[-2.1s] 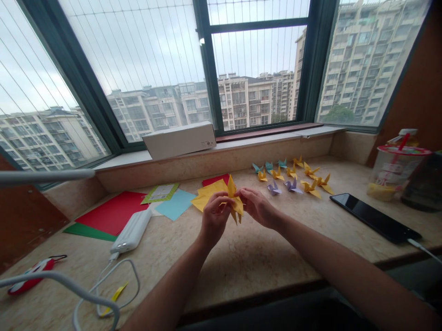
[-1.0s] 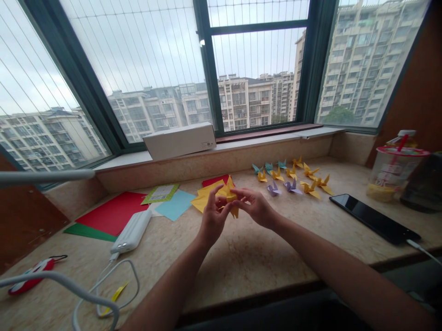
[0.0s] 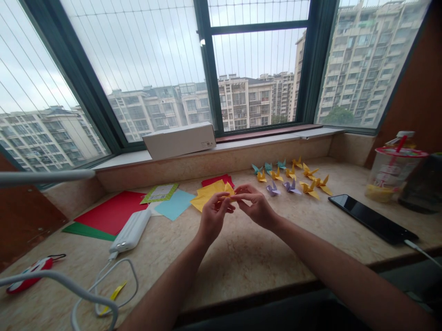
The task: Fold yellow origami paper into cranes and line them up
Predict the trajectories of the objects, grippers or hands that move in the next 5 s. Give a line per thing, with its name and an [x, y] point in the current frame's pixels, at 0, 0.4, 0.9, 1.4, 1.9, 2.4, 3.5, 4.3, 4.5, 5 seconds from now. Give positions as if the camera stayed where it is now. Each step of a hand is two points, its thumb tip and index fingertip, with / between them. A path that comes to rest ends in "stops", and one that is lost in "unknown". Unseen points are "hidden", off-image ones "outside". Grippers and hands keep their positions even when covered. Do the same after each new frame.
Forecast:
left hand: [230, 199]/[230, 196] [232, 201]/[226, 192] [235, 204]/[237, 208] [233, 201]/[232, 198] [233, 203]/[229, 194] [229, 201]/[230, 202] [234, 202]/[234, 202] [226, 197]/[232, 193] [228, 198]/[230, 192] [231, 202]/[229, 196]
right hand: [236, 201]/[230, 199] [234, 200]/[235, 189] [233, 201]/[233, 202] [233, 200]/[233, 194] [235, 199]/[237, 198] [238, 200]/[236, 201] [236, 200]/[235, 192] [239, 196]/[233, 195] stops

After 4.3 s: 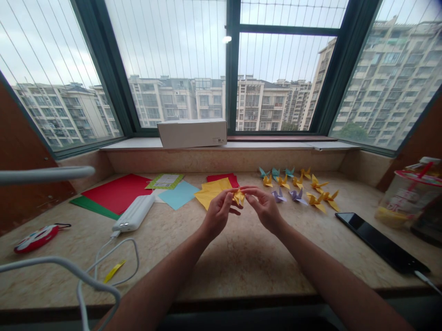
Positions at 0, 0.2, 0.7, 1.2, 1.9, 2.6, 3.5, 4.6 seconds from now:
yellow origami crane: [238, 196] [238, 195] [236, 196] [239, 198] [241, 201] [248, 199] [240, 194] [240, 197]
left hand: [235, 194]/[240, 191] [236, 196]/[238, 190] [239, 200]/[236, 194] [238, 201]/[240, 201] [242, 202]/[238, 197] [240, 201]/[242, 190] [242, 201]/[238, 201] [244, 202]/[242, 208]
right hand: [247, 196]/[241, 194] [244, 199]/[239, 192] [243, 200]/[238, 192] [243, 199]/[241, 197] [243, 197]/[242, 193] [251, 190]/[250, 190] [250, 190]/[247, 189] [249, 193]/[245, 191]

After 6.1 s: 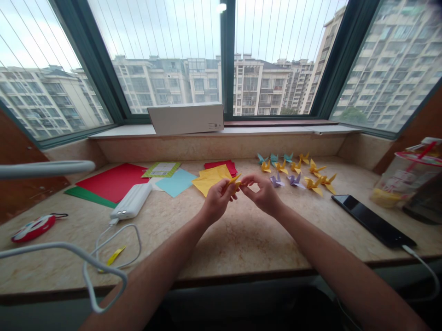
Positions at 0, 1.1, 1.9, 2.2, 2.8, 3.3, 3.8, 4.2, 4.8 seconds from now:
left hand: [237, 184]/[238, 190] [236, 183]/[236, 188] [237, 184]/[236, 188] [237, 183]/[236, 188] [237, 183]/[236, 188] [238, 186]/[235, 187] [238, 186]/[234, 188] [239, 186]/[238, 190] [244, 193]/[240, 184]
right hand: [241, 187]/[241, 185] [239, 186]/[240, 186] [238, 185]/[239, 183] [238, 187]/[239, 188] [237, 185]/[241, 181] [237, 187]/[237, 186] [238, 184]/[238, 187] [237, 185]/[237, 186] [244, 177]/[243, 182]

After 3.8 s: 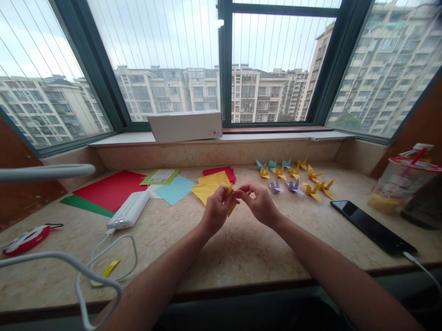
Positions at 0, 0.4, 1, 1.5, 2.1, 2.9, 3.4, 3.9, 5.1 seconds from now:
yellow origami crane: [230, 195] [232, 193] [236, 192] [234, 191] [235, 189] [233, 191] [233, 196] [235, 190] [238, 186]
left hand: [237, 193]/[234, 196] [238, 193]/[237, 198] [243, 200]/[239, 192] [240, 196]/[240, 195] [234, 191]/[228, 188] [236, 191]/[233, 192] [234, 194]/[235, 197] [232, 191]/[237, 191] [235, 191]/[233, 183]
right hand: [237, 191]/[237, 195] [236, 193]/[236, 193] [243, 184]/[242, 189] [240, 186]/[240, 192] [245, 182]/[242, 186] [237, 192]/[236, 193] [237, 192]/[235, 194] [240, 188]/[238, 190] [244, 182]/[239, 188]

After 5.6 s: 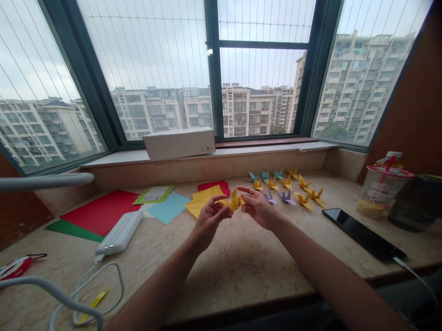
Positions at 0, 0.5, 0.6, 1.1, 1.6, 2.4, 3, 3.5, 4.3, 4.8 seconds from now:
yellow origami crane: [233, 201] [236, 201] [236, 201] [230, 203] [225, 203] [222, 205] [224, 206] [225, 204] [225, 202] [229, 203]
left hand: [229, 208]/[227, 198] [231, 209]/[228, 199] [231, 209]/[228, 198] [229, 208]/[227, 200] [228, 207]/[228, 202] [222, 205]/[218, 191] [223, 203]/[222, 197] [223, 203]/[223, 198] [223, 204]/[219, 201] [227, 206]/[223, 202]
right hand: [241, 195]/[238, 190] [243, 195]/[242, 187] [242, 194]/[243, 187] [235, 202]/[234, 200] [233, 206]/[228, 201] [233, 209]/[228, 203] [232, 209]/[230, 208] [233, 207]/[233, 207] [234, 203]/[234, 205] [235, 201]/[235, 196]

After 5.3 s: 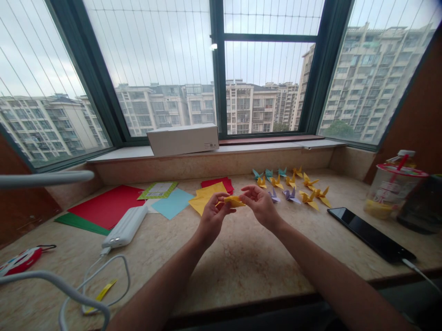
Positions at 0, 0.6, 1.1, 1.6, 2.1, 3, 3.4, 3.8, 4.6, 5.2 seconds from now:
left hand: [233, 203]/[230, 198] [226, 198]/[221, 195] [233, 202]/[228, 195] [230, 200]/[226, 198] [235, 207]/[235, 201] [233, 203]/[236, 198] [232, 203]/[231, 199] stops
right hand: [240, 197]/[241, 192] [239, 196]/[234, 195] [237, 200]/[236, 195] [235, 203]/[234, 194] [235, 203]/[240, 186] [237, 201]/[243, 189] [233, 205]/[234, 204] [235, 205]/[236, 202] [235, 204]/[236, 198] [235, 206]/[236, 201]

